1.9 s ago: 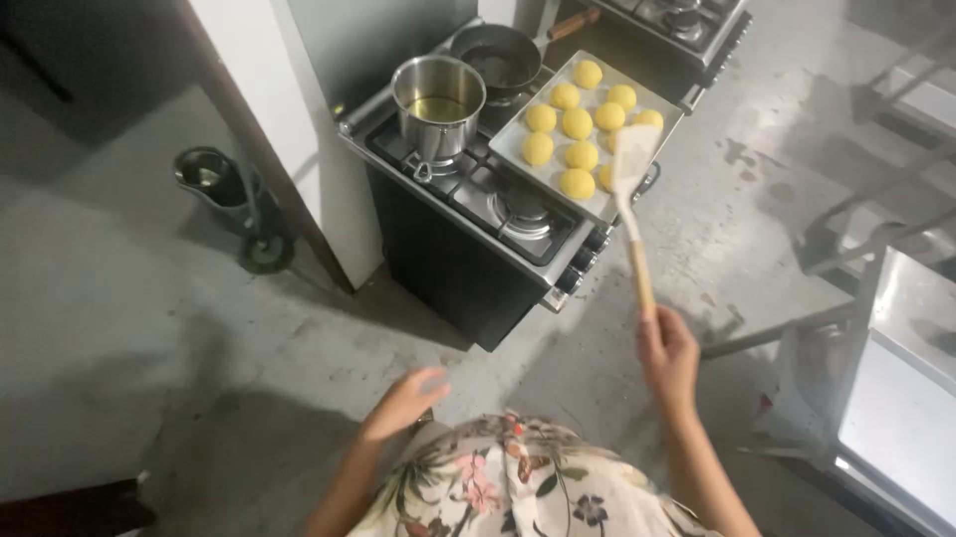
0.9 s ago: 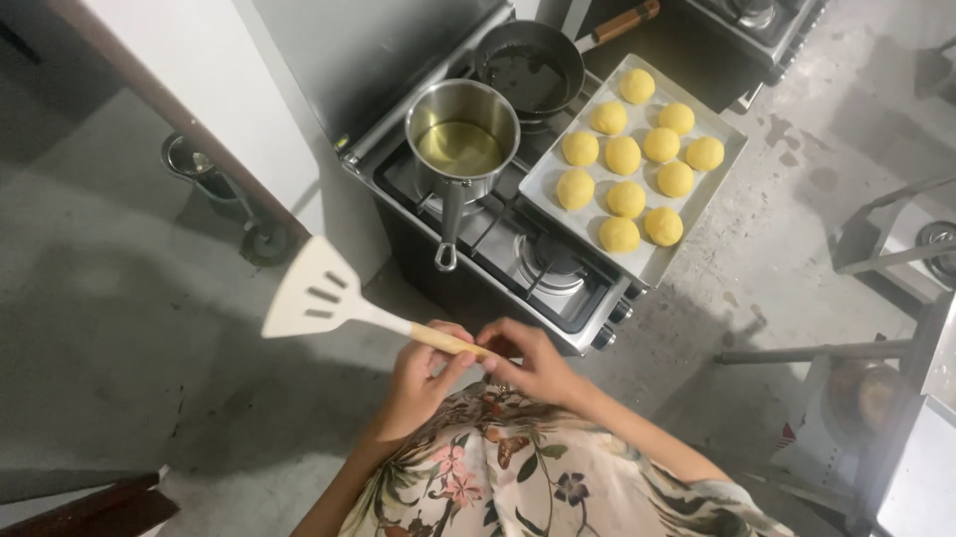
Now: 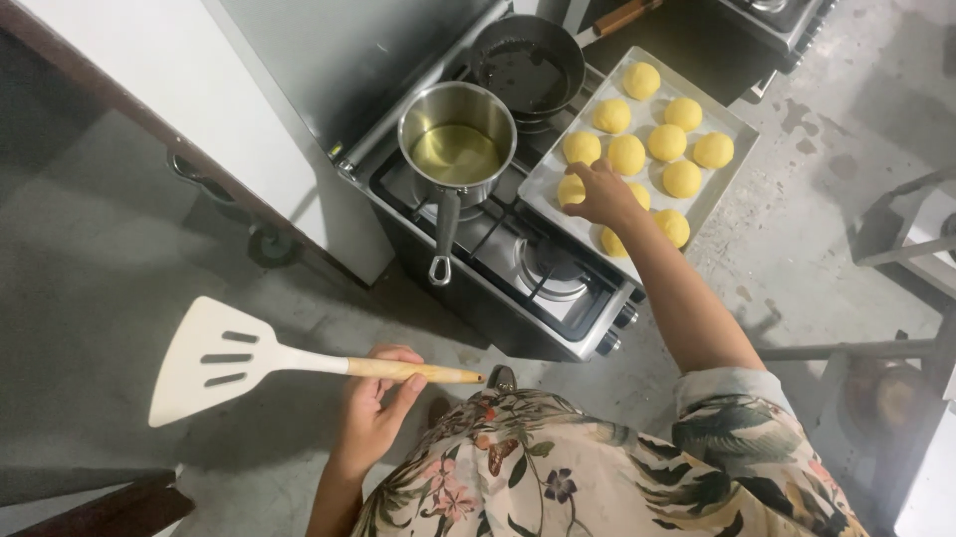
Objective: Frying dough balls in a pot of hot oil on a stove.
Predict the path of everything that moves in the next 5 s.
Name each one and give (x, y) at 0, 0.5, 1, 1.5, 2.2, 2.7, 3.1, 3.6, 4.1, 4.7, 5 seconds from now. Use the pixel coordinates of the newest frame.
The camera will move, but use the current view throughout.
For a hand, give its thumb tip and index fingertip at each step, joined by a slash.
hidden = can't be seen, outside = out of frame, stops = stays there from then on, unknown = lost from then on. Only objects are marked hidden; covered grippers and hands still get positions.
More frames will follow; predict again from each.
white slotted spatula with wooden handle: (311, 361) (319, 362) (358, 347) (351, 344) (354, 340) (352, 339) (409, 283) (562, 260) (594, 267) (586, 248) (590, 230)
yellow dough ball: (571, 191) (567, 192) (564, 193) (564, 194) (581, 158) (580, 151) (575, 147) (576, 189) (592, 206) (578, 179) (567, 161)
left hand: (421, 379)/(416, 364) (421, 380)/(417, 366) (445, 378)/(441, 362) (440, 377)/(437, 361) (441, 373)/(438, 356) (438, 372)/(435, 356) (478, 351)/(476, 333) (583, 330)/(582, 321) (608, 334)/(609, 326) (612, 300)/(611, 294) (626, 281)/(628, 274)
right hand: (567, 212)/(568, 169) (562, 217)/(564, 172) (557, 216)/(557, 181) (557, 217)/(561, 178) (576, 183)/(582, 147) (571, 172)/(576, 132) (565, 172)/(569, 128) (571, 221)/(559, 168) (582, 233)/(576, 185) (645, 312)/(643, 306) (646, 302)/(629, 313)

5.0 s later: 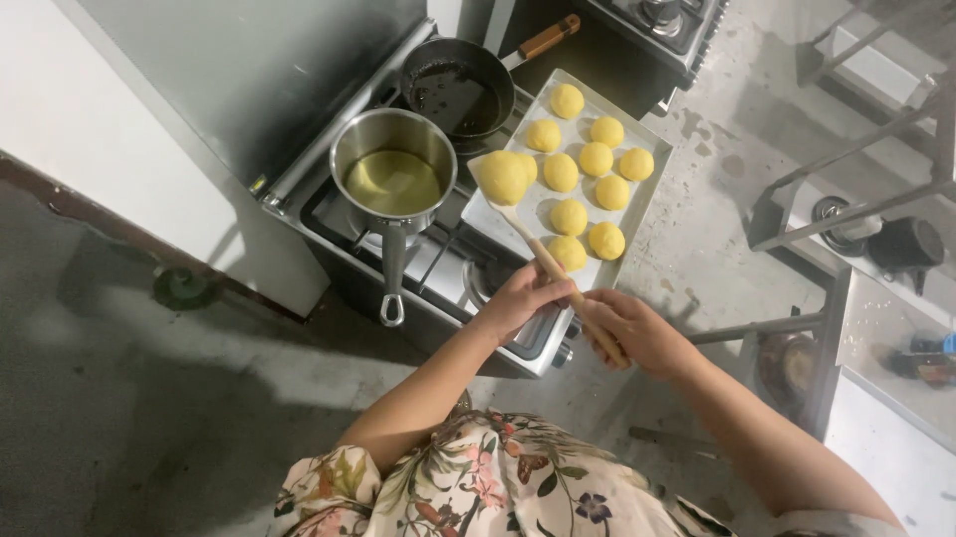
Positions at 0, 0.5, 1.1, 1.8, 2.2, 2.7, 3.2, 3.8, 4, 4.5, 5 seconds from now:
white slotted spatula with wooden handle: (530, 240) (455, 174) (436, 174) (437, 169) (476, 162) (575, 172) (577, 190) (512, 244) (524, 240) (545, 217) (549, 218)
yellow dough ball: (503, 178) (394, 137) (379, 165) (384, 186) stops
left hand: (569, 286)/(569, 279) (500, 259)/(525, 266) (425, 342)/(459, 355) (403, 344)/(439, 354) (404, 353)/(438, 360) (372, 326)/(407, 329) (432, 338)/(454, 341) (512, 349)/(519, 329) (467, 334)/(484, 328) (384, 305)/(401, 318) (380, 279)/(396, 294)
right hand: (589, 304)/(574, 316) (522, 202)/(531, 223) (475, 195)/(485, 194) (489, 223)/(484, 199) (543, 211)/(542, 197) (640, 237)/(624, 241) (619, 265)/(604, 265) (532, 332)/(518, 331) (541, 327)/(531, 322) (562, 306)/(553, 301) (565, 306)/(555, 299)

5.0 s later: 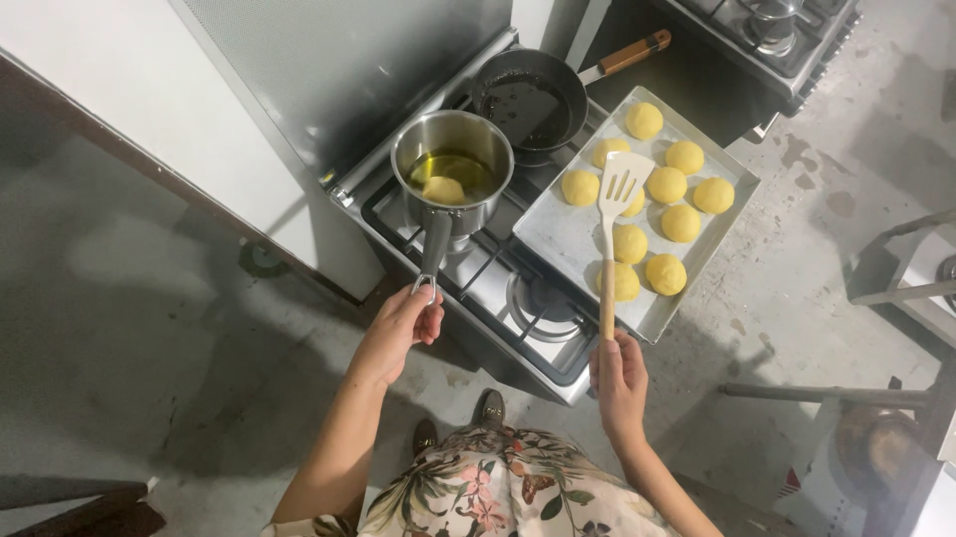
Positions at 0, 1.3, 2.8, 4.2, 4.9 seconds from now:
white slotted spatula with wooden handle: (608, 248) (600, 242) (598, 246) (504, 212) (492, 195)
yellow dough ball: (442, 191) (438, 191) (442, 193) (432, 201) (417, 185)
left hand: (425, 289)/(438, 306) (419, 326)/(428, 338) (422, 311)/(432, 324) stops
right hand: (612, 343)/(602, 333) (606, 338)/(598, 329) (603, 339)/(596, 330) (581, 233)/(556, 218) (559, 248)/(548, 220)

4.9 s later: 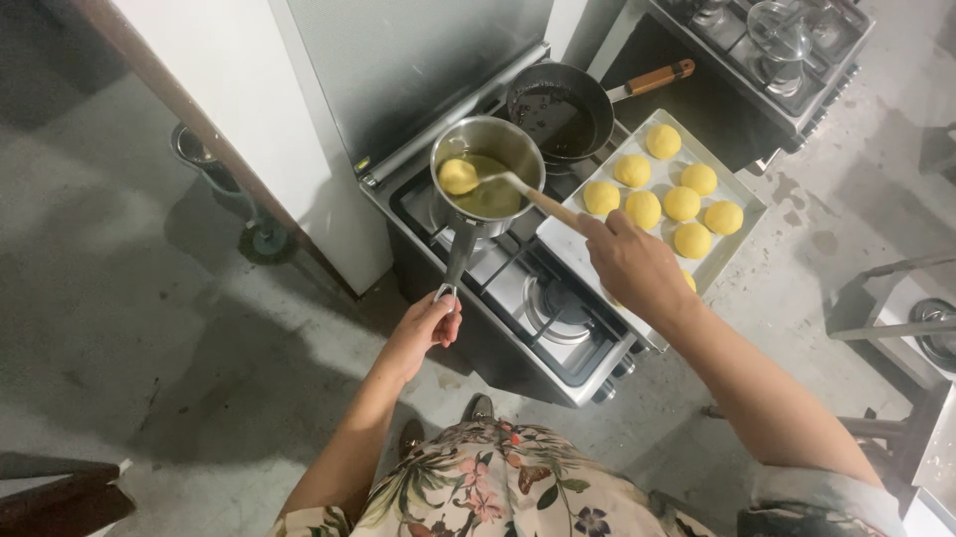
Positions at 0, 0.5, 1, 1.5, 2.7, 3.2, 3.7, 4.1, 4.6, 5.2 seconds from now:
white slotted spatula with wooden handle: (529, 192) (542, 185) (517, 204) (532, 183) (535, 171) (549, 174) (544, 179) (540, 175) (557, 169) (544, 175)
left hand: (447, 298)/(455, 314) (446, 298)/(454, 315) (447, 298)/(454, 313) (448, 298)/(455, 313) (435, 299)/(447, 319) (431, 303)/(443, 321) (424, 307)/(437, 325) (419, 306)/(431, 327) stops
right hand: (590, 248)/(581, 221) (602, 232)/(597, 213) (574, 257)/(559, 226) (586, 240)/(580, 215) (572, 213)/(577, 207) (580, 191)/(586, 192) (590, 150)/(593, 155) (594, 148)/(596, 157) (611, 142)/(610, 143) (593, 151)/(593, 152)

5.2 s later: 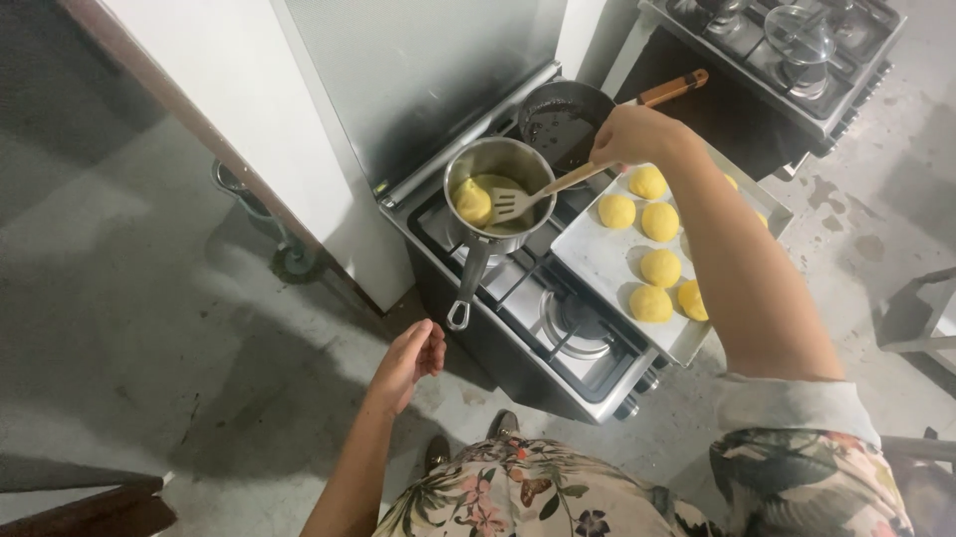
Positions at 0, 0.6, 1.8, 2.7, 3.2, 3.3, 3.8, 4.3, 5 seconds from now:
white slotted spatula with wooden handle: (551, 189) (532, 199) (557, 162) (571, 218) (650, 242) (637, 260) (620, 271) stops
left hand: (425, 322)/(439, 342) (417, 318)/(432, 339) (408, 325)/(420, 344) (392, 332)/(406, 350) (393, 339)/(406, 357) (395, 342)/(406, 361) (394, 350)/(405, 369) (405, 346)/(415, 365) (410, 343)/(420, 361)
right hand: (599, 163)/(599, 164) (586, 178)/(584, 182) (616, 164)/(618, 162) (629, 264)/(625, 243) (692, 320)/(696, 313) (671, 331)/(682, 320) (653, 332)/(660, 322) (654, 333)/(669, 320) (673, 335)/(693, 331)

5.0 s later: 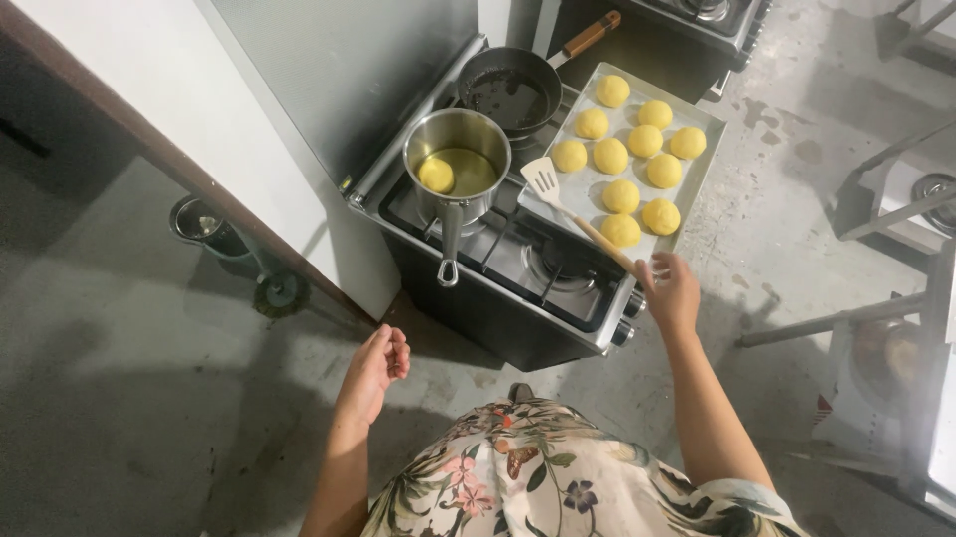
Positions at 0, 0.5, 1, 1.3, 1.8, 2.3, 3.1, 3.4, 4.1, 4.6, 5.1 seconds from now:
yellow dough ball: (435, 176) (435, 176) (432, 179) (433, 182) (434, 181) (431, 184) (447, 176) (452, 179) (466, 176) stops
left hand: (385, 329)/(400, 344) (405, 297)/(424, 308) (448, 247)/(454, 256) (445, 241)/(450, 252) (442, 241)/(444, 251) (444, 246)/(443, 257) (451, 259)/(445, 271) (439, 267)/(438, 278) (401, 268)/(418, 286) (375, 310)/(397, 321) (360, 312)/(378, 314)
right hand: (637, 267)/(655, 259) (704, 310)/(709, 312) (694, 393)/(697, 393) (678, 403)/(680, 403) (675, 401)/(678, 399) (672, 399)/(676, 397) (665, 396)/(668, 395) (662, 398)/(665, 398) (654, 398)/(659, 403) (647, 373)/(651, 368) (647, 318)/(650, 311)

